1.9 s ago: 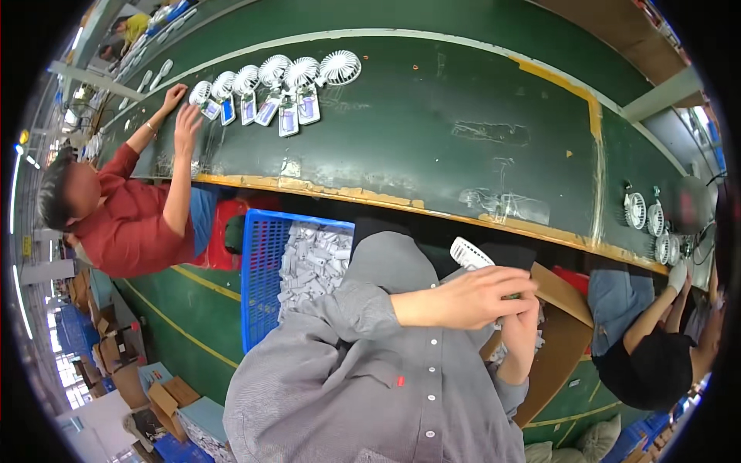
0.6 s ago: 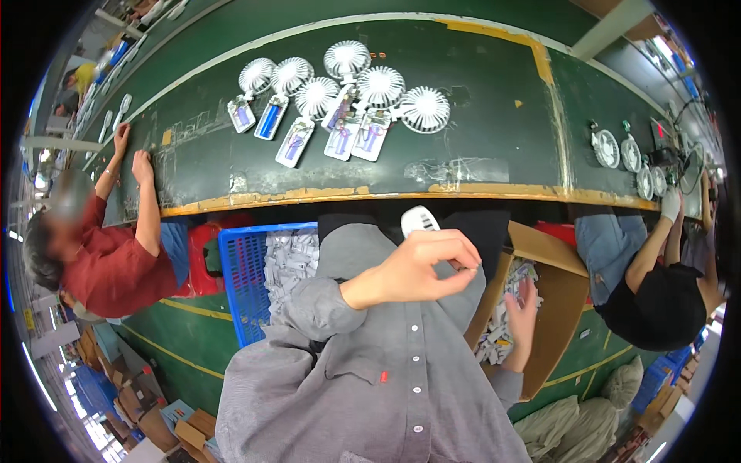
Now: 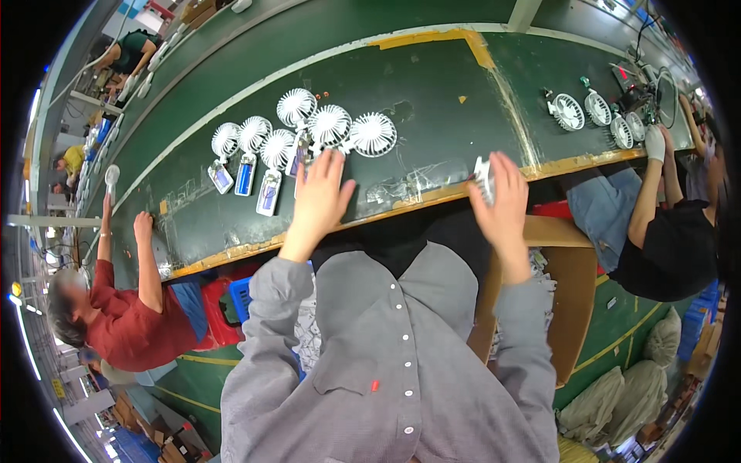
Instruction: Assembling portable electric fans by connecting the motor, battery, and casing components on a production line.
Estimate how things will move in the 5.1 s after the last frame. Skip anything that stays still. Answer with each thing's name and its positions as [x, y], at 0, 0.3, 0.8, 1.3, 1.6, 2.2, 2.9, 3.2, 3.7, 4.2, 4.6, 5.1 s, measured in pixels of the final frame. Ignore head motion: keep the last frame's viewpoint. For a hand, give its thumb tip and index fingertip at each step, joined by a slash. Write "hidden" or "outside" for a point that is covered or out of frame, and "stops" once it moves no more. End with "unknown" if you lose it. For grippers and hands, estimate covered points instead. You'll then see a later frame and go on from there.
white fan head with circuit board: [483, 181] [543, 117] [551, 118] stops
white fan head with circuit board: [372, 134] [384, 144] [401, 161] [412, 237] [412, 246] [408, 277] [401, 262] [412, 271] [438, 277] [347, 261] [450, 278] [476, 242]
white fan handle with purple battery: [325, 198] [381, 203] [402, 195] [414, 266] [422, 288] [402, 314] [434, 322] [452, 336] [467, 357] [527, 327] hidden hidden
left hand: [350, 184]/[339, 155] [371, 190]/[370, 169] [394, 210]/[398, 203] [409, 248]/[402, 242] [425, 266]/[410, 258] [422, 288]/[405, 274] [416, 294]/[427, 283] [428, 302]/[441, 297] [451, 329]/[464, 325] [351, 249]/[356, 236] [466, 281]/[475, 276] [324, 176]/[314, 151]
right hand: [475, 186]/[495, 156] [528, 123]/[546, 101] [389, 234]/[407, 198] [396, 268]/[417, 245] [422, 292]/[438, 264] [424, 332]/[415, 308] [429, 289]/[415, 294] [448, 305]/[435, 320] [465, 340]/[464, 344] [536, 311]/[533, 319] [440, 283]/[467, 241] [514, 237]/[497, 223]

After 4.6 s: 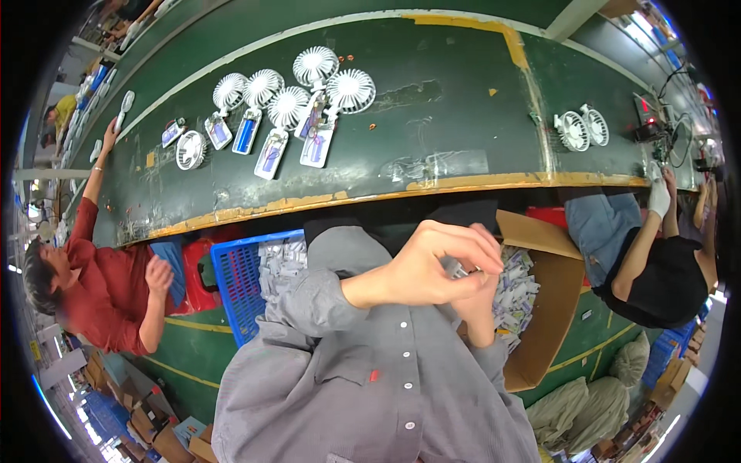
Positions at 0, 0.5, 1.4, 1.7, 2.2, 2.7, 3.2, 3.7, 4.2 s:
white fan head with circuit board: [461, 271] [503, 239] [555, 112] [579, 121] stops
white fan head with circuit board: [351, 90] [351, 90] [366, 94] [389, 142] [409, 211] [422, 244] [373, 266] [445, 259] [495, 201]
white fan handle with purple battery: [317, 144] [322, 130] [355, 149] [416, 173] [441, 291] [432, 300] [498, 320] hidden hidden
white fan handle with purple battery: [310, 116] [310, 116] [310, 116] [310, 116] [310, 116] [310, 116] [310, 116] [310, 116] [333, 119]
left hand: [480, 277]/[491, 273] [329, 141]/[322, 113] [349, 119]/[335, 118] [430, 130]/[412, 134] [442, 261]/[465, 243] [416, 277]/[435, 266] [366, 233]/[371, 224] [424, 208]/[437, 187] [346, 145]/[333, 112]
right hand: [440, 271]/[473, 232] [523, 237]/[509, 220] [535, 133]/[552, 121] [469, 164]/[482, 138] [462, 254]/[446, 251] [430, 279]/[422, 278] [520, 298]/[519, 315] [424, 264]/[454, 239] [533, 213]/[505, 183]

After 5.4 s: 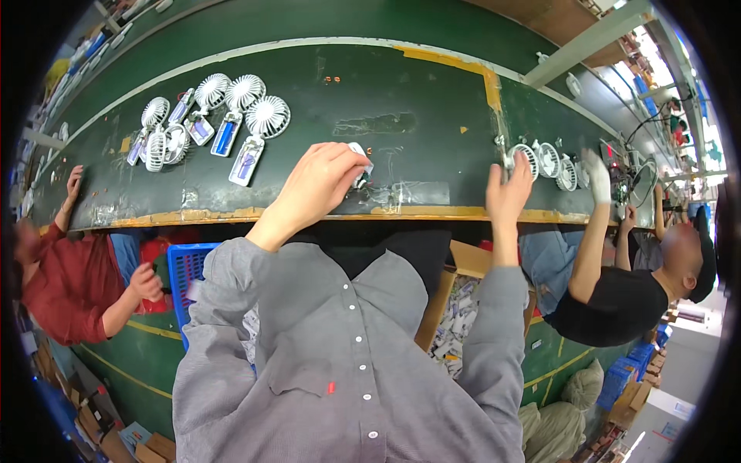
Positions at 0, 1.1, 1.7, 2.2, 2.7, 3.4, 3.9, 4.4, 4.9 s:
white fan head with circuit board: [522, 162] [567, 170] stops
white fan head with circuit board: [353, 156] [374, 284] [369, 266] [333, 326] [304, 315] [492, 161] [536, 152] stops
white fan handle with purple battery: [361, 176] [391, 307] [410, 323] [441, 329] hidden hidden hidden hidden hidden
white fan head with circuit board: [267, 116] [267, 116] [267, 116] [267, 116] [267, 116] [283, 118] [314, 139] [323, 160] [331, 177]
white fan handle with purple battery: [245, 161] [245, 161] [245, 161] [245, 161] [245, 161] [261, 158] [337, 196] [351, 220] [369, 257]
left hand: [361, 171]/[365, 163] [391, 277]/[409, 266] [397, 299]/[398, 291] [363, 267]/[369, 263] [371, 260]/[377, 252] [287, 172]/[277, 148] [338, 179]/[340, 158] [351, 194]/[346, 187] [377, 196]/[364, 190]
right hand: [499, 166]/[517, 151] [405, 269]/[398, 283] [410, 292]/[399, 308] [466, 316]/[463, 316] [403, 290]/[430, 252] [504, 162]/[505, 163] [483, 137]/[491, 128] [354, 205]/[361, 184] [375, 209]/[382, 184]

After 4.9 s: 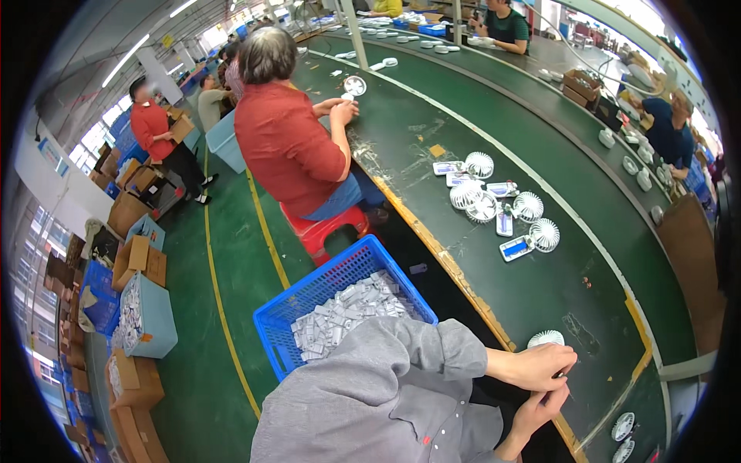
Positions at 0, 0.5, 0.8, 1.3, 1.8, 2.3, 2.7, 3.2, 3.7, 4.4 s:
white fan head with circuit board: [545, 344] [492, 413] hidden hidden hidden hidden [496, 437] [526, 429] [575, 419] [598, 429]
white fan handle with purple battery: [519, 405] [515, 444] [509, 456] [493, 456] [492, 459] outside outside hidden hidden hidden
white fan handle with blue battery: [516, 248] [516, 248] [516, 248] [516, 248] [516, 248] [516, 248] [516, 248] [516, 248] [526, 244] [543, 359]
left hand: [561, 379]/[559, 370] [529, 435]/[544, 421] [515, 444]/[528, 434] [508, 427]/[524, 428] [503, 435]/[508, 429] [485, 457]/[491, 457] [505, 424]/[510, 426] [523, 448]/[531, 451] [524, 273]/[537, 247] [530, 307]/[565, 294]
right hand: [546, 383]/[560, 373] [540, 434]/[538, 427] [528, 436]/[518, 437] [515, 453]/[509, 428] [503, 440]/[498, 435] outside outside [477, 446]/[518, 449] [563, 415]/[587, 413] [598, 430]/[599, 419]

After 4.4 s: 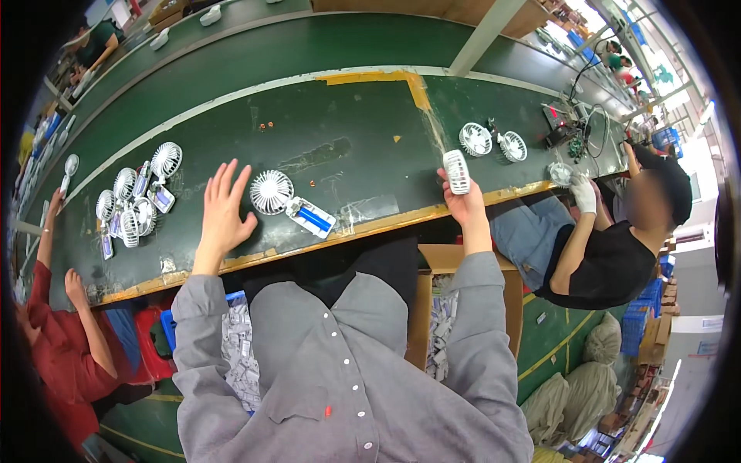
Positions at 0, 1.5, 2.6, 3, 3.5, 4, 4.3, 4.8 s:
white fan head with circuit board: [456, 171] [469, 144] stops
white fan head with circuit board: [271, 192] [315, 245] [386, 302] [330, 277] [349, 305] [324, 317] [324, 334] [302, 324]
white fan handle with blue battery: [311, 218] [361, 257] [375, 335] [391, 345] [380, 334] [397, 349] [403, 371] [481, 347]
left hand: [247, 212]/[249, 167] [329, 264]/[308, 221] [358, 316]/[379, 283] [353, 317]/[360, 303] [357, 312]/[368, 298] [375, 339]/[366, 346] [372, 367]/[363, 372] [292, 328]/[279, 340]
right hand: [459, 170]/[446, 164] [346, 268]/[356, 234] [376, 346]/[351, 339] [387, 328]/[367, 343] [376, 323]/[367, 327] [379, 333]/[382, 341] [379, 362]/[383, 365] [488, 317]/[483, 328]

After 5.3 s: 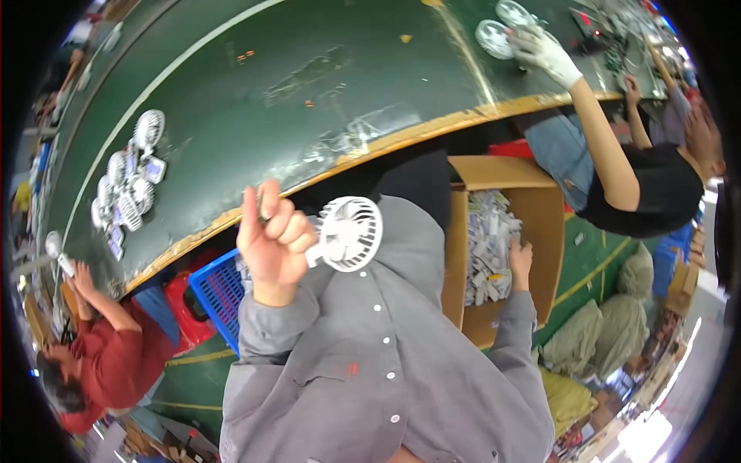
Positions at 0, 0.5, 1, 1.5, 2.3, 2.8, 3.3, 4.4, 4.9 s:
white fan head with circuit board: [348, 233] [353, 196] [454, 94] [475, 62] [504, 55] stops
white fan head with circuit board: [148, 128] [148, 128] [148, 128] [241, 123] [257, 143] [311, 337] [331, 285] [338, 255] [455, 89]
white fan handle with purple battery: [152, 169] [152, 169] [164, 163] [294, 137] [324, 133] [380, 298] [398, 321] hidden hidden
white fan head with circuit board: [140, 194] [140, 194] [140, 194] [140, 194] [140, 194] [140, 194] [140, 194] [140, 194] [179, 201]
left hand: [244, 185]/[263, 215] [222, 147]/[265, 114] [190, 160]/[166, 157] [263, 163]/[264, 134] [318, 161]/[317, 151] [347, 282]/[355, 260] [360, 298]/[367, 293] [397, 276]/[405, 264] [223, 187]/[202, 170]
right hand: [513, 238]/[526, 241] [376, 217]/[376, 199] [483, 106]/[474, 100] [480, 71]/[484, 66] [335, 161]/[327, 143] [370, 249]/[365, 265] [376, 298]/[379, 306] [414, 281]/[426, 216] [452, 115]/[450, 90]

